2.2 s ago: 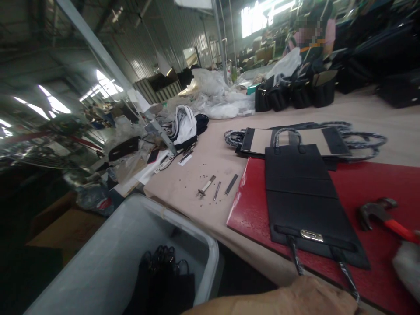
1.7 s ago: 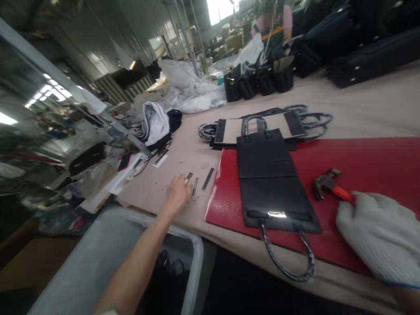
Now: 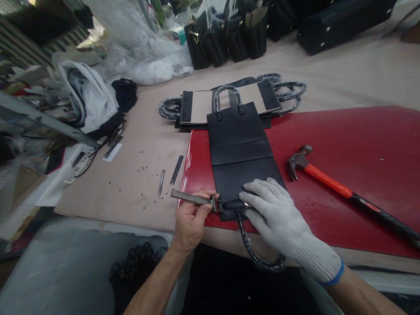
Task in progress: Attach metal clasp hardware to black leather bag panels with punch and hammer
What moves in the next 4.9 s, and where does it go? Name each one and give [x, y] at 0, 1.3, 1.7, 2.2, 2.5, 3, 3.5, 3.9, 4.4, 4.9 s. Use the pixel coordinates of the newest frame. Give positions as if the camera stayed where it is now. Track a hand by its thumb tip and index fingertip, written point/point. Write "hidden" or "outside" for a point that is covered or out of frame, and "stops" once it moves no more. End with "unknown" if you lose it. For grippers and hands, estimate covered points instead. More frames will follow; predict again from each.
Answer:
claw hammer with red and black handle: [345, 192] [345, 192] [345, 192] [345, 192] [345, 192] [345, 192] [355, 194] [410, 207] [385, 232] [354, 261]
steel punch with cross guide: [196, 199] [206, 199] [206, 197] [214, 204] [215, 201] [220, 196] [227, 191] [232, 190] [230, 190] [232, 196]
left hand: [210, 203]/[210, 200] [220, 203]/[223, 200] [221, 203]/[222, 200] [224, 207]/[229, 204] [225, 207]/[230, 205] [226, 206]/[232, 203] stops
right hand: [250, 207]/[241, 197] [251, 206]/[241, 196] [251, 207]/[241, 196] [252, 208]/[242, 198] [252, 209]/[242, 198] [252, 209]/[243, 200] [352, 198]/[358, 195] [403, 197]/[381, 200] unknown

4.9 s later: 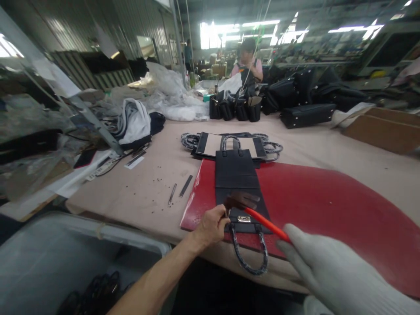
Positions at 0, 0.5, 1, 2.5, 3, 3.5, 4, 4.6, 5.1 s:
claw hammer with red and black handle: [294, 242] [307, 228] stops
black leather bag panel with handles: [238, 187] [238, 187] [237, 188] [235, 193] [229, 190] [226, 192] stops
steel punch with cross guide: [227, 212] [226, 212] hidden [235, 204] [227, 203] stops
left hand: [224, 218]/[229, 216] [226, 219]/[231, 216] [229, 224]/[231, 221] [247, 215]/[245, 214] [238, 212]/[237, 211] [239, 213]/[238, 213] stops
right hand: [287, 234]/[295, 237] [295, 231]/[298, 223] [264, 248]/[265, 235] [253, 236]/[246, 238] [245, 230]/[238, 236] stops

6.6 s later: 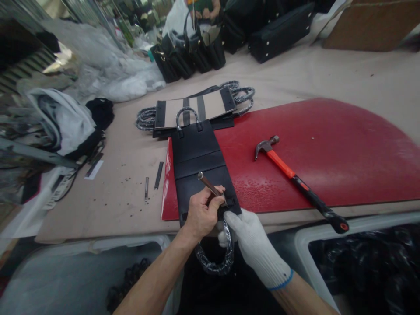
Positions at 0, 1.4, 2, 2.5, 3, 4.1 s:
claw hammer with red and black handle: [293, 177] [296, 180] [306, 185] outside [337, 241] [292, 180]
steel punch with cross guide: [212, 188] [224, 200] [226, 197] [229, 198] [230, 197] [134, 180]
left hand: [220, 196]/[225, 193] [227, 206]/[233, 198] [228, 205]/[233, 200] [229, 205]/[235, 201] [229, 205]/[234, 202] [146, 184]/[148, 191]
right hand: [223, 210]/[227, 218] [289, 183]/[298, 175] [296, 176]/[290, 178] [354, 243]/[347, 245] [342, 241]/[334, 236] [233, 209]/[227, 190]

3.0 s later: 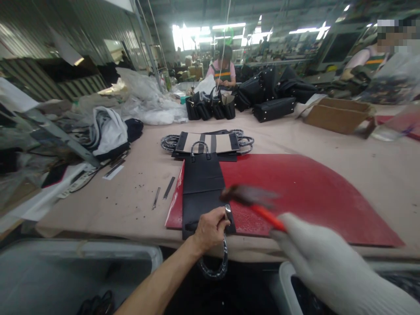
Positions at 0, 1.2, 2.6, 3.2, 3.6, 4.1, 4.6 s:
claw hammer with red and black handle: [289, 232] [275, 209] stops
steel punch with cross guide: [228, 213] [154, 186] [151, 196] stops
left hand: [225, 221]/[230, 219] [162, 191]/[160, 198] [185, 232]/[195, 236] [193, 230]/[202, 222] [195, 225]/[203, 219] [167, 188]/[164, 187] [170, 192]/[168, 192]
right hand: [289, 228]/[289, 232] [228, 226]/[225, 209] [230, 225]/[220, 225] [235, 219]/[223, 207] [234, 214]/[225, 204] [234, 217]/[223, 205] [230, 220]/[222, 207]

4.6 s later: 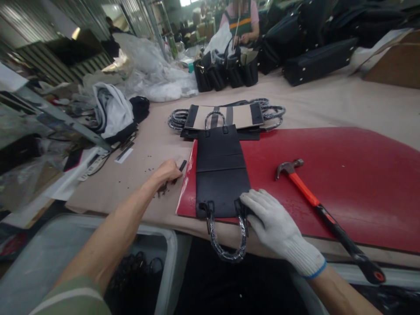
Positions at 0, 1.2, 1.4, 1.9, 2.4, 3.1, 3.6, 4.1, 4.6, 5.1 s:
claw hammer with red and black handle: [318, 205] [318, 205] [318, 205] [318, 205] [318, 205] [325, 206] [291, 223] [308, 213] [280, 203] [262, 203]
flat dark pronged punch: [180, 171] [205, 194] [205, 195] [209, 197] [212, 198] [216, 198] [218, 198] [219, 197] [218, 198] [212, 196]
left hand: [181, 177]/[179, 177] [210, 200]/[212, 197] [210, 200]/[213, 198] [213, 201]/[216, 199] [214, 201]/[218, 199] [219, 202]/[221, 200] [220, 201]/[223, 200] [220, 202]/[222, 201] [220, 201]/[223, 199] [216, 201]/[219, 200]
right hand: [252, 213]/[241, 198] [253, 212]/[241, 198] [252, 213]/[241, 198] [252, 213]/[241, 199] [252, 214]/[240, 200] [320, 205]/[317, 203] [277, 214]/[284, 225] [278, 210]/[287, 218] [265, 195]/[270, 206] [250, 196]/[253, 199]

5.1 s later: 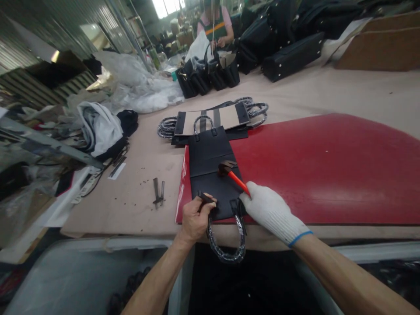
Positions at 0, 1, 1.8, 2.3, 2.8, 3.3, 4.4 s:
flat dark pronged punch: [207, 199] [198, 198] [204, 197] [185, 190] [205, 198] [205, 199] [209, 198]
left hand: [212, 203]/[215, 202] [203, 197]/[203, 195] [211, 200]/[211, 196] [191, 190]/[189, 189] [211, 200]/[212, 198] [211, 201]/[212, 198] [215, 202]/[217, 200]

